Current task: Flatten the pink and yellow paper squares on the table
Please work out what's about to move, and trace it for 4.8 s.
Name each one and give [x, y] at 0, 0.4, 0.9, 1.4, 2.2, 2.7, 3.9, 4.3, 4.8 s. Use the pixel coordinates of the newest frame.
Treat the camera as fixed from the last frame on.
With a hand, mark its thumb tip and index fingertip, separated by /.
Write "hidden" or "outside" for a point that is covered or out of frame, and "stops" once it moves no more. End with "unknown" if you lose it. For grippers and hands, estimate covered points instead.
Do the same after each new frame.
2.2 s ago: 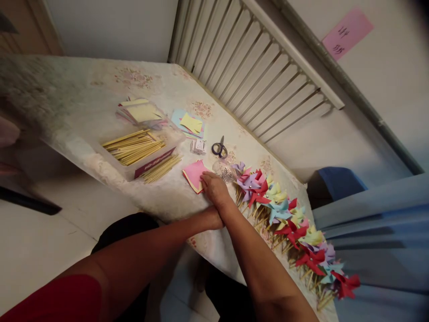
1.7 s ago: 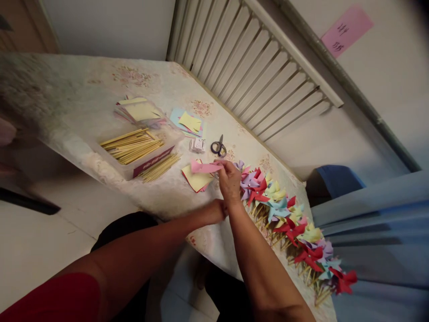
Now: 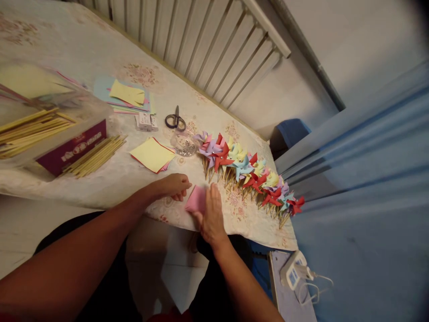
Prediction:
right hand: [196, 207]/[206, 188] [178, 216]/[191, 192] [178, 214]/[190, 191] [176, 213]/[191, 191] [173, 213]/[189, 192] [171, 218]/[187, 195] [169, 239]/[184, 210] [182, 214]/[196, 192] [180, 214]/[194, 192]

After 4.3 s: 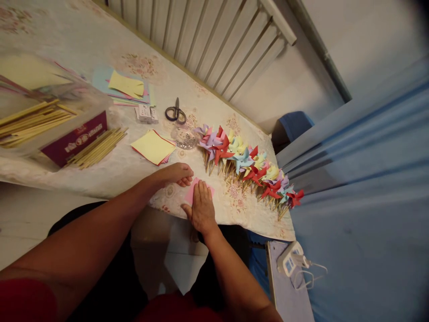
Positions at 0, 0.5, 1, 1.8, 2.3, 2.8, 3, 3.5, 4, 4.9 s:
left hand: [195, 176]/[192, 178] [195, 176]/[192, 177] [194, 176]/[192, 178] [195, 176]/[192, 178] [196, 177]/[192, 178] [191, 174]/[189, 175] [183, 175]/[183, 177] [172, 182]/[174, 184] stops
right hand: [182, 205]/[195, 184] [180, 205]/[193, 184] [178, 205]/[192, 184] [177, 203]/[191, 182] [174, 203]/[190, 182] [175, 199]/[189, 180] [174, 206]/[188, 186] [174, 226]/[186, 202] [191, 224]/[202, 202] [186, 215]/[197, 194]

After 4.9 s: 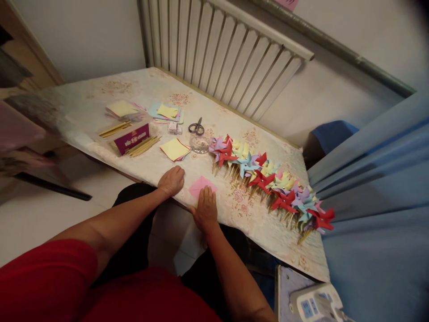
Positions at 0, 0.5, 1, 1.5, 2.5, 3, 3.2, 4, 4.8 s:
right hand: [189, 205]/[202, 190] [190, 205]/[202, 188] [190, 204]/[198, 186] [187, 204]/[197, 186] [185, 205]/[195, 187] [183, 203]/[195, 185] [181, 206]/[192, 187] [183, 200]/[195, 183] [176, 212]/[187, 192]

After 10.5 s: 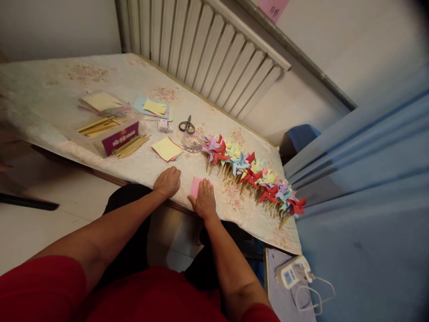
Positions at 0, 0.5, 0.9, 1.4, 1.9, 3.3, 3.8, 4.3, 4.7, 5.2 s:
right hand: [189, 195]/[201, 182] [192, 202]/[204, 188] [190, 207]/[200, 191] [187, 200]/[199, 185] [190, 197]/[202, 184] [186, 214]/[187, 200] unknown

